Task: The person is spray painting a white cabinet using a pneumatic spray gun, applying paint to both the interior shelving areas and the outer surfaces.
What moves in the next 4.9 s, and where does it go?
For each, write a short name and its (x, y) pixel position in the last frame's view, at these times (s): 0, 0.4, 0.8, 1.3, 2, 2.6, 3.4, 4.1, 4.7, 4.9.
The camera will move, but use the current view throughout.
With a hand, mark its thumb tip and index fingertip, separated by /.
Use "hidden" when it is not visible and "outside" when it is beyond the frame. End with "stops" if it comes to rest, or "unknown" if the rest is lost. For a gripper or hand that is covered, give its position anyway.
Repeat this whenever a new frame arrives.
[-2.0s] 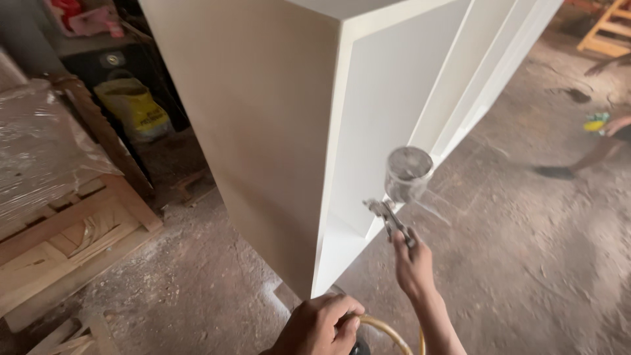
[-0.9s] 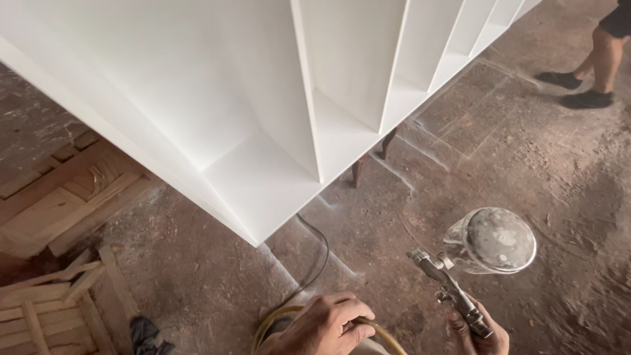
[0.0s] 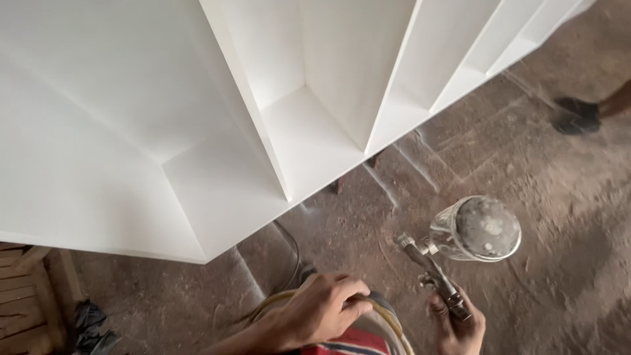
metal spray gun with paint cup: (439, 258) (409, 197) (378, 183) (356, 156) (339, 77) (185, 147) (286, 239) (304, 215) (306, 221) (303, 221)
yellow air hose: (380, 311) (380, 262) (384, 246) (322, 287) (440, 161) (351, 280) (313, 321) (315, 320) (310, 325) (310, 325)
left hand: (369, 316)/(365, 306) (369, 266)/(363, 261) (377, 252)/(365, 249) (391, 225)/(359, 211) (406, 114)/(374, 110) (256, 194)/(262, 203) (326, 249)/(327, 258) (336, 233)/(342, 246) (338, 237)/(343, 250) (335, 238)/(341, 252)
right hand: (432, 302)/(439, 284) (416, 227)/(413, 216) (397, 207)/(390, 194) (385, 178)/(372, 169) (390, 134)/(383, 95) (443, 169)/(425, 142) (477, 149)/(421, 167) (441, 210)/(447, 210) (438, 203)/(440, 202) (448, 219)/(433, 172)

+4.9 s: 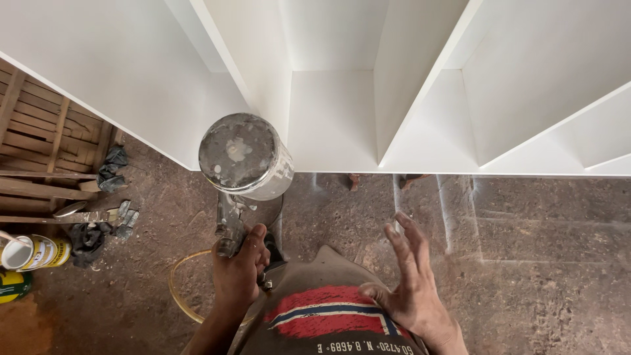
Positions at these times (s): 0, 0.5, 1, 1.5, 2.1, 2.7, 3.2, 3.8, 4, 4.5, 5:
metal spray gun with paint cup: (240, 195) (242, 198) (249, 196) (260, 195) (265, 196) (263, 195) (281, 173) (288, 180) (283, 213) (233, 283) (179, 297)
yellow air hose: (172, 278) (171, 279) (176, 278) (178, 275) (183, 271) (184, 270) (181, 281) (164, 327) (149, 341) outside outside
left hand: (259, 227)/(255, 242) (261, 230)/(257, 245) (266, 228)/(262, 242) (273, 229)/(271, 241) (277, 228)/(274, 240) (276, 229)/(273, 240) (291, 228)/(283, 237) (284, 254)/(280, 241) (273, 294)/(272, 272) (217, 349)/(230, 331) outside/(192, 347)
right hand: (365, 288)/(389, 234) (363, 278)/(369, 249) (365, 275)/(371, 248) (365, 274)/(370, 249) (364, 274)/(370, 250) (363, 274)/(368, 250) (356, 276)/(351, 242) (244, 282)/(275, 217) (240, 293)/(253, 260) (205, 354)/(198, 337) outside/(153, 349)

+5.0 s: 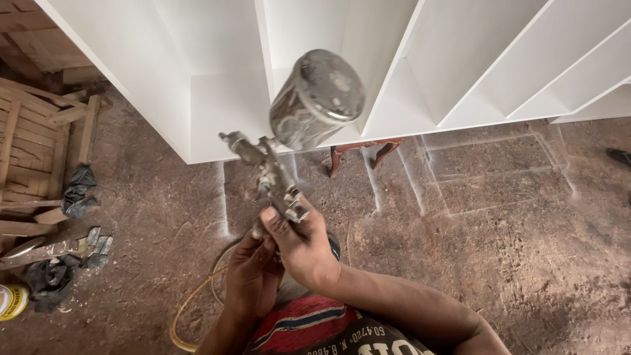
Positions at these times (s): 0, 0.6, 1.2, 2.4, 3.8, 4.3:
metal spray gun with paint cup: (279, 148) (398, 110) (387, 51) (372, 134) (386, 133) (332, 128)
yellow air hose: (189, 298) (226, 233) (331, 206) (319, 195) (342, 183) (330, 171)
left hand: (267, 240)/(271, 232) (347, 211)/(349, 204) (278, 206)/(271, 207) (290, 185)/(284, 184) (316, 169)/(308, 168) (304, 161)/(296, 160)
right hand: (268, 213)/(259, 205) (381, 143)/(369, 136) (391, 74)/(377, 83) (362, 146)/(363, 156) (373, 145)/(378, 158) (334, 145)/(337, 156)

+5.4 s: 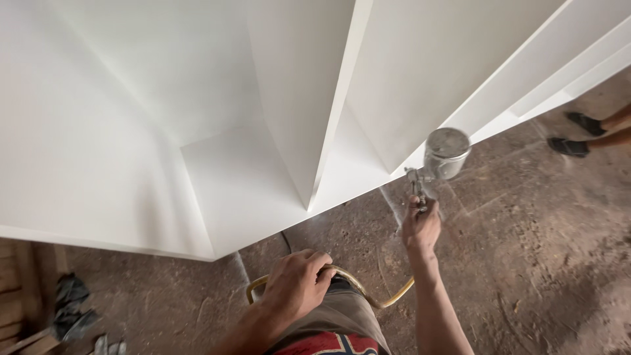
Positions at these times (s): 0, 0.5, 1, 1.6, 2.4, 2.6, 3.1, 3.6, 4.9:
metal spray gun with paint cup: (427, 175) (526, 136) (503, 152) (421, 174) (603, 75) outside (496, 127) (418, 168) outside
yellow air hose: (360, 288) (384, 289) (385, 292) (381, 287) (419, 276) (430, 266) (411, 278) (401, 276) (441, 293)
left hand: (334, 270)/(327, 268) (345, 271)/(341, 265) (353, 274)/(348, 267) (358, 272)/(352, 273) (374, 259)/(371, 254) (378, 259)/(374, 254) (378, 260)/(374, 256) (381, 263)/(373, 264) (385, 263)/(380, 259)
right hand: (415, 195)/(421, 203) (501, 175)/(507, 175) (481, 184)/(487, 188) (413, 194)/(420, 201) (573, 122)/(578, 125) outside (483, 157)/(489, 162) (414, 190)/(422, 195) outside

